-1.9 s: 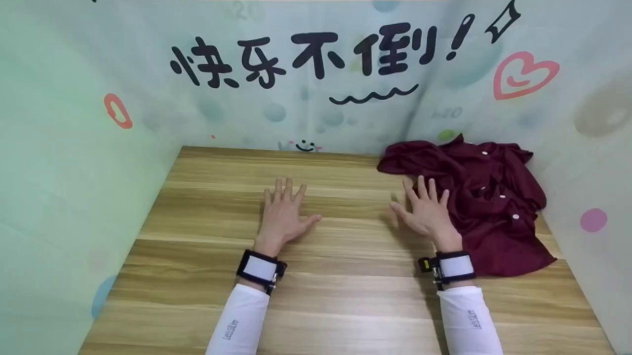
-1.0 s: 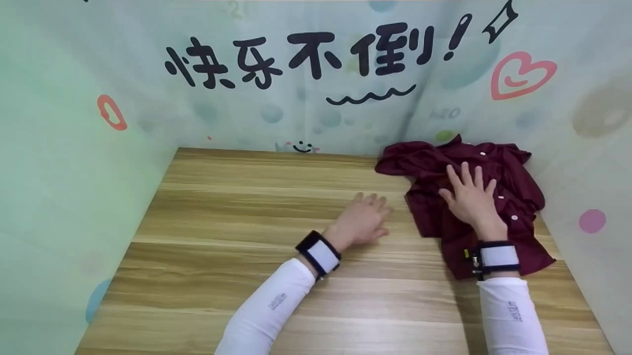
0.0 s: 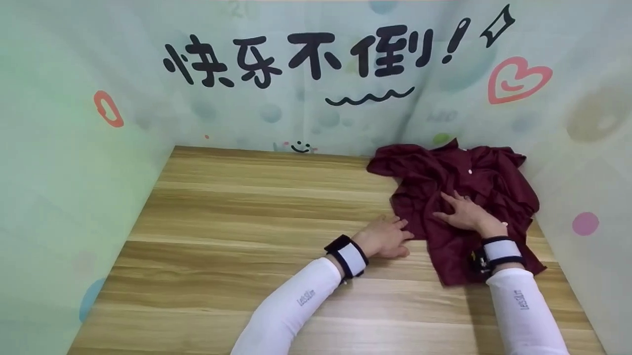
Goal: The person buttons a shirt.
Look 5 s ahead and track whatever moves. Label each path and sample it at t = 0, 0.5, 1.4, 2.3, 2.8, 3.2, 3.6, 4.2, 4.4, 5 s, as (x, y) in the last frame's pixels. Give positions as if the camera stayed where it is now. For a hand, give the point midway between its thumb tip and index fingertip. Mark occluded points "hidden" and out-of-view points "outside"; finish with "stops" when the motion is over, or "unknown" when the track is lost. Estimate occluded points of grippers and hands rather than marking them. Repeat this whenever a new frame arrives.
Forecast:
maroon button-up shirt: (464, 207) (441, 212) (426, 214) (413, 216) (390, 219) (371, 220) (359, 221) (358, 221) (358, 221) (338, 226)
left hand: (409, 237) (374, 230) (371, 210) (377, 221) (351, 222) (326, 222) (308, 224) (323, 198) (319, 203) (303, 208)
right hand: (435, 195) (406, 200) (431, 174) (435, 206) (405, 209) (389, 212) (380, 208) (406, 191) (398, 197) (371, 202)

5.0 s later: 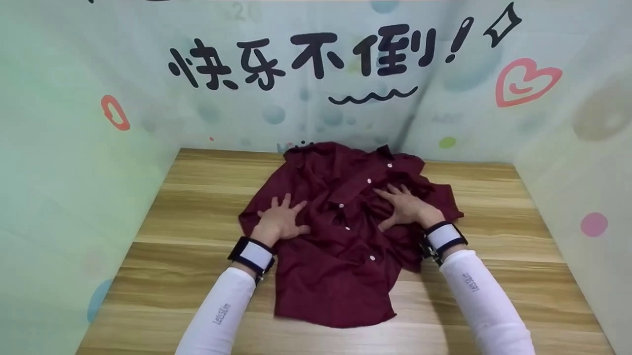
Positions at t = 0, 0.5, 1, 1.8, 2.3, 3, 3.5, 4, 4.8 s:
left hand: (308, 208) (300, 206) (280, 209) (229, 202) (205, 195) (210, 199) unknown
right hand: (376, 202) (372, 188) (411, 189) (460, 194) (479, 191) (499, 201) (531, 150) unknown

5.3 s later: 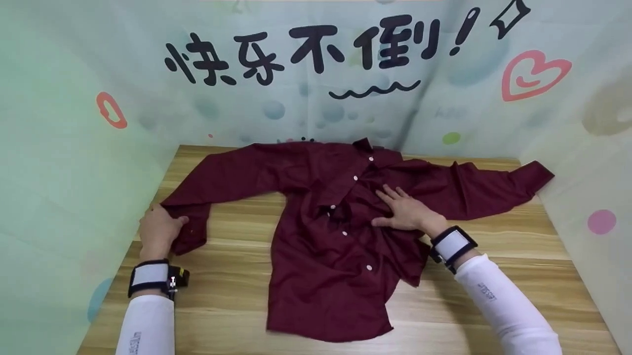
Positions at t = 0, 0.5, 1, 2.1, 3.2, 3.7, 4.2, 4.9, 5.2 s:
maroon button-up shirt: (342, 228) (347, 227) (349, 227) (349, 227) (349, 227) (347, 226) (343, 212) stops
left hand: (172, 206) (175, 174) (189, 205) (266, 189) (279, 191) (297, 210) (293, 190) (362, 219) (387, 244)
right hand: (373, 198) (384, 202) (387, 203) (417, 183) (434, 181) (425, 218) (411, 197) (414, 181) (415, 180)

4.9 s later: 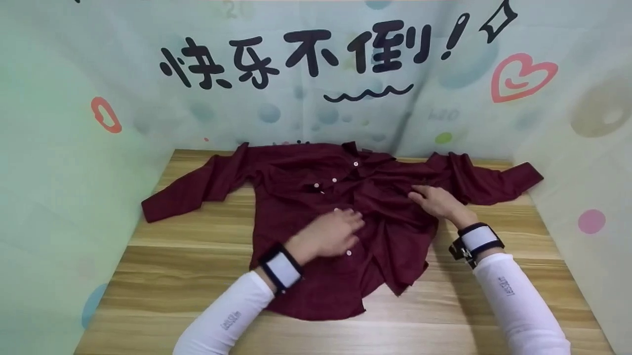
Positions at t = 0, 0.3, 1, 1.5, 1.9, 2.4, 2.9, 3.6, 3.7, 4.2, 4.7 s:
maroon button-up shirt: (340, 215) (340, 217) (331, 218) (327, 217) (328, 216) (327, 217) (327, 218) (328, 219) (328, 220) (331, 223) (341, 232)
left hand: (357, 220) (382, 245) (345, 262) (340, 249) (349, 245) (349, 247) (344, 240) (246, 211) (241, 217) (241, 223) (251, 226)
right hand: (408, 182) (409, 181) (420, 173) (424, 171) (408, 210) (406, 200) (371, 193) (402, 218) (390, 222) (406, 225) (453, 258)

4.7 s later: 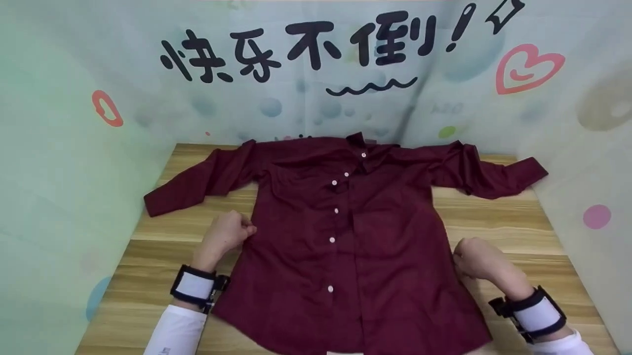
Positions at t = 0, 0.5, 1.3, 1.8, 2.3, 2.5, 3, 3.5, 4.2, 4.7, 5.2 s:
maroon button-up shirt: (344, 227) (344, 227) (352, 224) (353, 223) (351, 217) (352, 218) stops
left hand: (253, 221) (290, 210) (307, 202) (317, 194) unknown
right hand: (457, 253) (399, 206) (393, 180) (368, 196) (362, 182) (365, 184) unknown

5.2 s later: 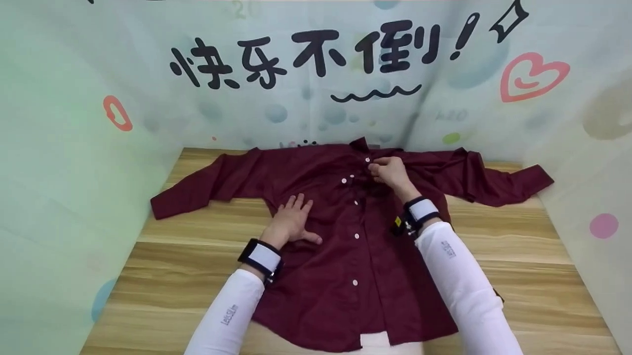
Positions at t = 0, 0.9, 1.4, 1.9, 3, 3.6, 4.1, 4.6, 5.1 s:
right hand: (370, 156) (365, 142) (357, 153) (351, 162) (364, 197) (395, 226) (382, 164) (374, 163) (375, 162)

